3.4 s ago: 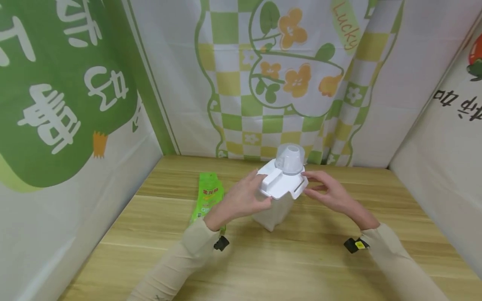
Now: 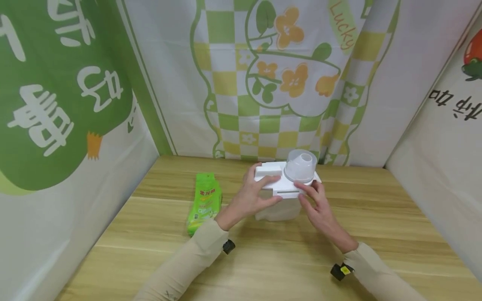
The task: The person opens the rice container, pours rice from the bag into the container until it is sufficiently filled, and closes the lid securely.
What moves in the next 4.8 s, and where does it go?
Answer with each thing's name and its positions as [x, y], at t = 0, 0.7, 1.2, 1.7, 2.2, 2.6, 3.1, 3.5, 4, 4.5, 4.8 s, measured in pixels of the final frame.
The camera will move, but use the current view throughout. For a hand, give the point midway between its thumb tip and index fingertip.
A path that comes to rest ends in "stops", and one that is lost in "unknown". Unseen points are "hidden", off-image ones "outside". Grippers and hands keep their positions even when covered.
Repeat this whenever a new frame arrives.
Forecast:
left hand: [272, 188] [272, 187] [272, 188] [271, 188] [270, 189] [269, 189] [269, 189] [267, 190] [265, 189] [262, 191] [260, 188]
right hand: [289, 190] [290, 189] [289, 189] [288, 189] [288, 189] [287, 188] [287, 188] [291, 188] [309, 184] [312, 174] [305, 170]

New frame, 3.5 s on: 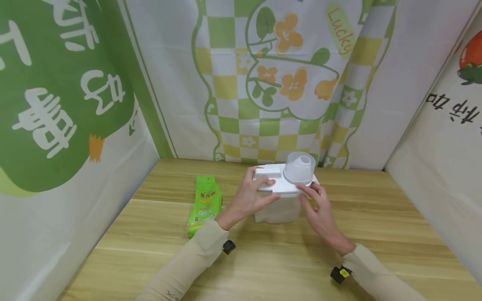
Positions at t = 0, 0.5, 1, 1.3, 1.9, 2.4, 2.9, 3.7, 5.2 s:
left hand: [267, 192] [265, 191] [262, 193] [260, 190] [258, 184] [256, 178] [272, 185] [285, 187] [285, 186]
right hand: [291, 190] [309, 186] [312, 176] [305, 173] [306, 177] [304, 185] [302, 181] [299, 182] [299, 184]

